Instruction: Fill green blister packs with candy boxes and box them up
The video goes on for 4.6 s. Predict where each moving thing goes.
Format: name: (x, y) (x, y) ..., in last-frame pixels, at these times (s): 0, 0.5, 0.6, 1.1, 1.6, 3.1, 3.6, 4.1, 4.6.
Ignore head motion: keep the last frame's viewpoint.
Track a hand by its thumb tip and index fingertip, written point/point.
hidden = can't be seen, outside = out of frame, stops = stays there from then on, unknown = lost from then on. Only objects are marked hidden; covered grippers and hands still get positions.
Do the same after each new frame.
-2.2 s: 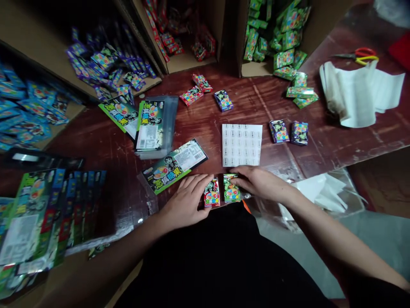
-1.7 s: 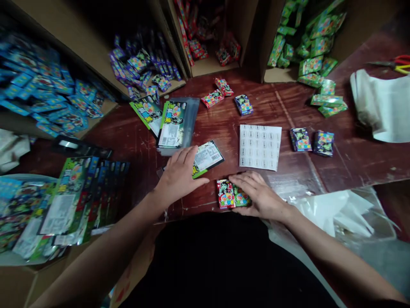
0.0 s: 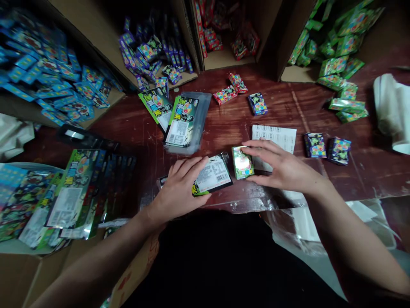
green blister pack: (199, 178) (211, 154) (214, 157) (211, 168) (208, 166) (217, 162) (216, 160) (245, 164) (245, 166)
green candy box: (243, 162) (229, 133) (226, 128) hidden hidden hidden hidden hidden hidden
left hand: (206, 192)/(210, 160) (226, 173)/(204, 134) (227, 166)/(199, 130) (201, 146)/(203, 145) (199, 146)/(200, 144) (211, 137)/(211, 143) (210, 146)/(212, 143) (258, 146)/(260, 149) (259, 147)/(260, 150)
right hand: (249, 178)/(239, 150) (234, 164)/(235, 114) (234, 148)/(235, 120) (225, 154)/(227, 142) (225, 152)/(225, 136) (230, 138)/(230, 144) (231, 145)/(227, 146) (277, 120)/(269, 115) (278, 131)/(277, 136)

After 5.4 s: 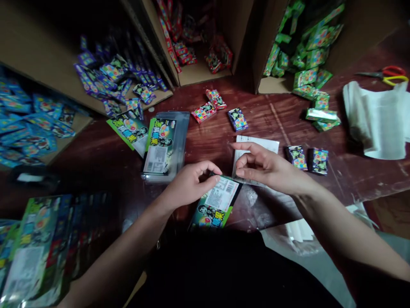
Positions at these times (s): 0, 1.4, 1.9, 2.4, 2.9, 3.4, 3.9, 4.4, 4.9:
green blister pack: (215, 205) (190, 212) (198, 220) (194, 224) (191, 222) (193, 224) (170, 230) (30, 271) (93, 295)
stack of filled blister packs: (51, 246) (51, 246) (51, 246) (51, 246) (51, 246) (51, 246) (51, 246) (64, 261) (112, 298)
left hand: (218, 179)/(221, 177) (181, 217)/(174, 207) (183, 199)/(189, 194) (186, 194)/(187, 192) (186, 202)/(184, 198) (186, 201)/(186, 196) (118, 265)/(104, 242) outside/(20, 301) outside/(89, 297)
right hand: (240, 175)/(233, 150) (206, 184)/(219, 153) (212, 193)/(214, 164) (199, 191)/(209, 153) (210, 193)/(204, 170) (197, 195)/(191, 185) (161, 203)/(157, 195) (39, 225)/(50, 207) (92, 263)/(112, 234)

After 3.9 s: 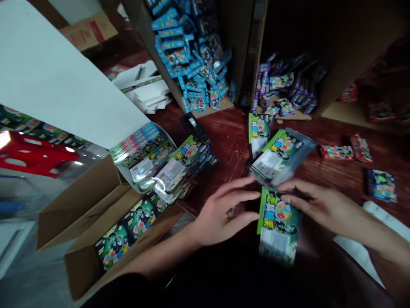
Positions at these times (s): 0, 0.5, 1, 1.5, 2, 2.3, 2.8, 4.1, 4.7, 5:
green blister pack: (280, 225) (178, 169) (195, 213) (202, 192) (198, 179) (207, 179) (214, 172) (122, 155) hidden hidden
stack of filled blister packs: (186, 169) (187, 177) (199, 226) (211, 214) (207, 206) (212, 202) (218, 192) (129, 169) (145, 169) (142, 167)
left hand: (253, 218)/(259, 196) (152, 183)/(164, 180) (174, 217)/(183, 210) (173, 191)/(198, 207) (189, 220)/(163, 191) (195, 215)/(182, 173) (204, 210)/(195, 172) (132, 159)/(136, 152) (83, 171)/(95, 162) (113, 171)/(122, 163)
right hand: (288, 199)/(279, 189) (195, 148)/(200, 141) (215, 196)/(216, 185) (196, 190)/(197, 187) (200, 180)/(196, 181) (204, 183)/(201, 174) (221, 217)/(222, 169) (149, 183)/(117, 164) (154, 183)/(132, 156) (141, 179)/(151, 144)

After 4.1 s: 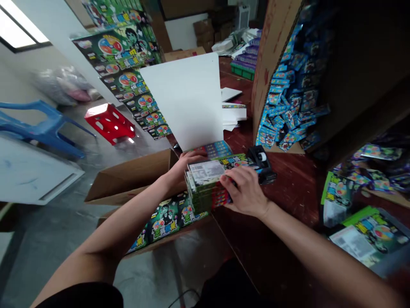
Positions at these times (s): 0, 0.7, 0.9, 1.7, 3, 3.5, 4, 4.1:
green printed display box: (211, 163) (211, 172) (210, 169) (233, 217) (221, 185) stops
left hand: (206, 168)/(209, 162) (171, 163)/(176, 157) (189, 172)/(191, 165) unknown
right hand: (222, 201)/(224, 179) (215, 198)/(208, 166) (212, 191)/(223, 160) (251, 189)/(233, 175) (268, 161)/(267, 166) (273, 177)/(272, 180) (273, 211)/(269, 200) (253, 222)/(254, 207)

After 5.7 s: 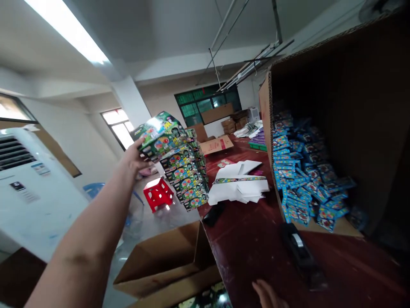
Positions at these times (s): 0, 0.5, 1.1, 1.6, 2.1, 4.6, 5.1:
green printed display box: (160, 136) (178, 144) (172, 142) (172, 142) (172, 142) hidden hidden
folding display box with white inside: (238, 180) (238, 180) (240, 177) (237, 170) (235, 163) outside outside
left hand: (148, 138)/(155, 147) (167, 130)/(161, 126) (237, 190)/(237, 187) unknown

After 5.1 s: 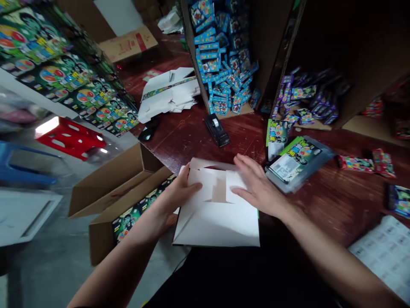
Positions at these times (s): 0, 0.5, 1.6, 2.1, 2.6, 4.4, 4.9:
folding display box with white inside: (218, 205) (213, 203) (186, 168) (146, 194) (149, 100) stops
left hand: (207, 184)/(200, 164) (194, 221)/(193, 222) (159, 214)/(158, 200) unknown
right hand: (234, 190)/(232, 163) (216, 194)/(223, 181) (200, 171)/(221, 131) (224, 161)/(209, 128) (237, 142)/(242, 126) unknown

